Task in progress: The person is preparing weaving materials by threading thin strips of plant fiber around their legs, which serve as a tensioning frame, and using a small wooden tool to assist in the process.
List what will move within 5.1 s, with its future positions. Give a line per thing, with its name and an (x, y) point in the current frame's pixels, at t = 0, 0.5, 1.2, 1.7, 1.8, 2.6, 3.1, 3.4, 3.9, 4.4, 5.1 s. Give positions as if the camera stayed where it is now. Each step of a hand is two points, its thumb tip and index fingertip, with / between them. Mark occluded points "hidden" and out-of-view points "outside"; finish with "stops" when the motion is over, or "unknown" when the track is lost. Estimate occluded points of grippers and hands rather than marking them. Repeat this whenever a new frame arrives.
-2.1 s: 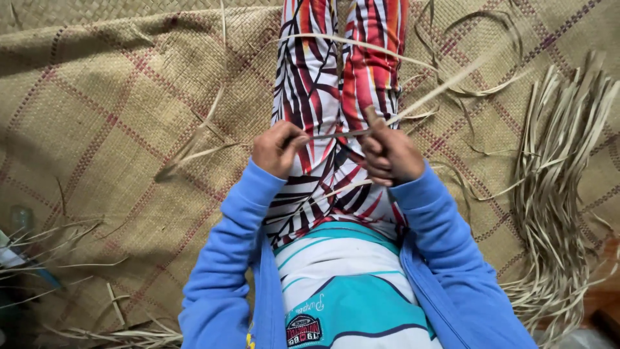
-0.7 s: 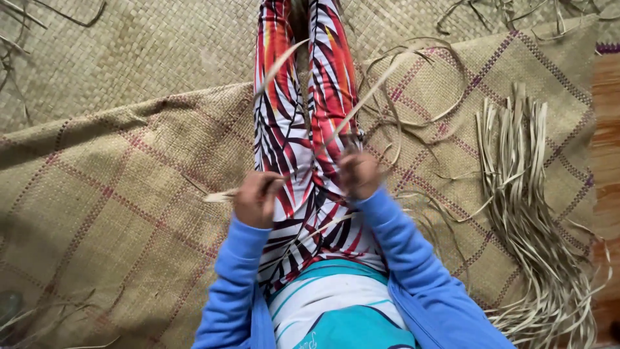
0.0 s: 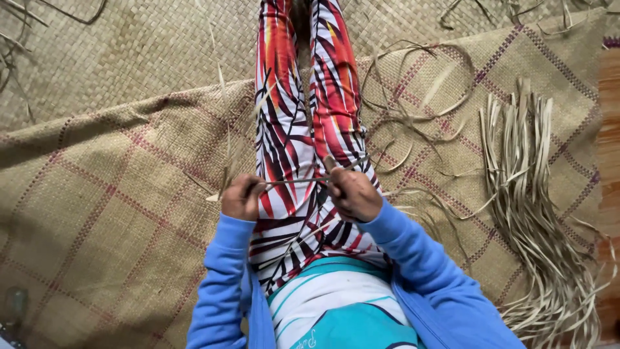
small flat wooden scraper stick: (333, 173) (366, 154) (303, 186) (423, 142) (439, 134) (353, 148) (313, 171) (307, 182) (301, 182) (364, 152) (394, 129)
long pale plant fiber strip: (305, 180) (280, 145) (314, 176) (342, 171) (349, 165) (328, 165) (340, 167) (332, 173) (312, 175) (338, 168) (317, 163)
left hand: (266, 183)/(264, 183) (252, 180)/(253, 175) (296, 195)/(297, 197) (261, 191)/(261, 191) (259, 190)/(259, 189) (280, 187)/(278, 185) (283, 187)/(272, 181) (294, 197)/(300, 205) (297, 202)/(294, 194) (267, 198)/(269, 204) (291, 198)/(283, 189)
right hand: (339, 172)/(336, 189) (368, 147)/(363, 166) (304, 182)/(312, 206) (428, 134)/(423, 168) (452, 130)/(442, 163) (357, 144)/(355, 172) (315, 170)/(316, 192) (310, 181)/(311, 202) (305, 191)/(295, 196) (366, 144)/(381, 178) (405, 116)/(389, 135)

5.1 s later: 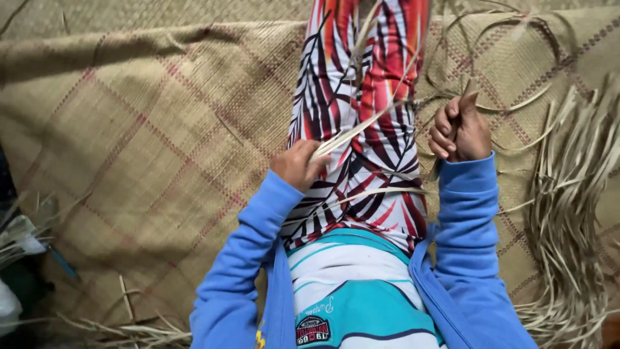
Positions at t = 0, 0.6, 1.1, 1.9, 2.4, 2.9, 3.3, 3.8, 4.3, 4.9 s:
small flat wooden scraper stick: (463, 105) (380, 152) (456, 133) (351, 146) (334, 142) (351, 117) (374, 84) (467, 73) (330, 137) (450, 51)
long pale plant fiber strip: (363, 126) (365, 62) (371, 60) (404, 74) (412, 87) (416, 96) (432, 87) (410, 119) (421, 117) (390, 118)
long pale plant fiber strip: (363, 44) (343, 64) (358, 50) (372, 47) (368, 68) (377, 67) (370, 90) (361, 119) (347, 119) (331, 118)
left hand: (327, 159)/(320, 148) (324, 145)/(328, 147) (321, 147)/(331, 152) (329, 153)/(330, 147) (323, 158)/(324, 147) (343, 160)/(339, 167) (333, 179)/(331, 187) (318, 177)/(313, 183) (333, 172)/(325, 178) (243, 198)/(243, 201)
right hand: (482, 92)/(455, 111) (366, 139)/(358, 140) (466, 118)/(435, 116) (350, 144)/(347, 142) (329, 143)/(335, 138) (342, 114)/(355, 129) (362, 88)/(374, 99) (463, 53)/(451, 73) (328, 134)/(339, 142) (442, 46)/(437, 69)

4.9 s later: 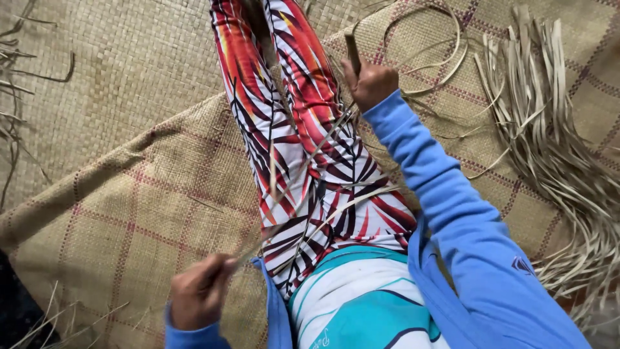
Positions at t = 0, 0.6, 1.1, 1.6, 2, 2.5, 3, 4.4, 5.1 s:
small flat wooden scraper stick: (355, 60) (286, 151) (323, 100) (322, 133) (280, 172) (349, 68) (288, 159) (323, 84) (283, 176)
long pale plant fiber strip: (327, 139) (347, 132) (316, 176) (313, 185) (321, 147) (307, 172) (353, 143) (317, 172) (321, 147)
long pale plant fiber strip: (272, 165) (260, 113) stops
left hand: (233, 263)/(234, 265) (298, 185)/(299, 184) (304, 204)/(307, 210) (296, 211)/(296, 219) (294, 214)/(294, 219) (229, 281)/(233, 279) (302, 214)/(295, 177) (300, 229)/(304, 233) (293, 214)/(295, 211)
right hand: (344, 60)/(355, 77) (275, 156)/(297, 167) (314, 105)/(329, 113) (344, 127)/(327, 126) (275, 181)/(283, 183) (336, 73)/(344, 90) (280, 160)/(301, 165) (317, 87)/(317, 77) (274, 180)/(289, 187)

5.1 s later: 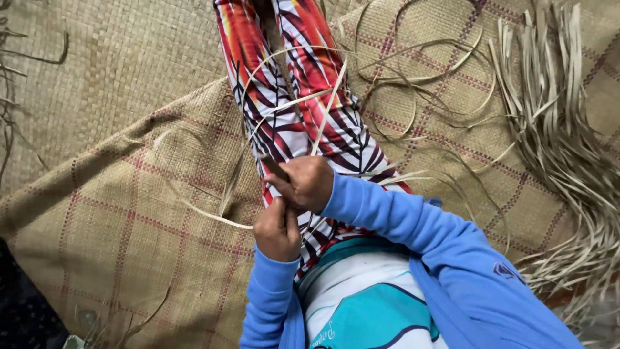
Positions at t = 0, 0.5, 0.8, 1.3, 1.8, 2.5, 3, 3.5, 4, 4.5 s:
small flat wooden scraper stick: (278, 172) (335, 67) (300, 123) (382, 90) (286, 145) (333, 81) (312, 144) (298, 135) (298, 138) (321, 122)
long pale plant fiber strip: (318, 141) (290, 180) (278, 179) (308, 154) (352, 136) (311, 181) (306, 187) (292, 199) (269, 186) (298, 172)
left hand: (289, 209)/(290, 207) (222, 268)/(228, 266) (214, 201)/(224, 199) (288, 178)/(293, 182) (295, 183)/(298, 183) (279, 243)/(289, 248) (288, 204)/(290, 209) (273, 234)/(278, 235) (215, 212)/(217, 193) (281, 186)/(284, 190)
right hand: (268, 176)/(284, 183) (321, 73)/(328, 83) (283, 130)/(303, 131) (354, 83)/(353, 89) (274, 154)/(300, 165) (320, 89)/(337, 102) (301, 142)/(308, 128) (285, 135)/(303, 144) (283, 140)/(303, 145) (316, 114)/(319, 115)

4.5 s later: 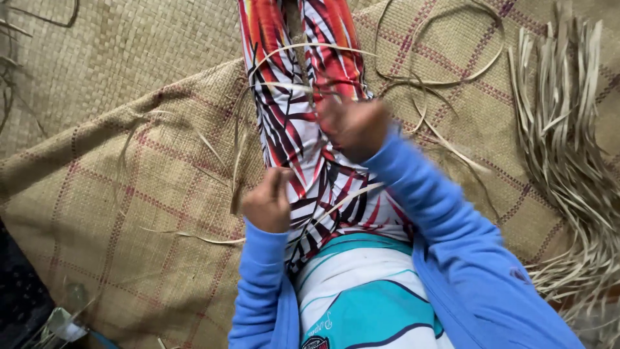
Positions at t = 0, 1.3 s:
small flat wooden scraper stick: (335, 111) (330, 91)
long pale plant fiber strip: (305, 160) (317, 173)
left hand: (285, 173)/(287, 177) (299, 205)/(307, 208)
right hand: (331, 102)/(334, 104) (313, 101)/(330, 114)

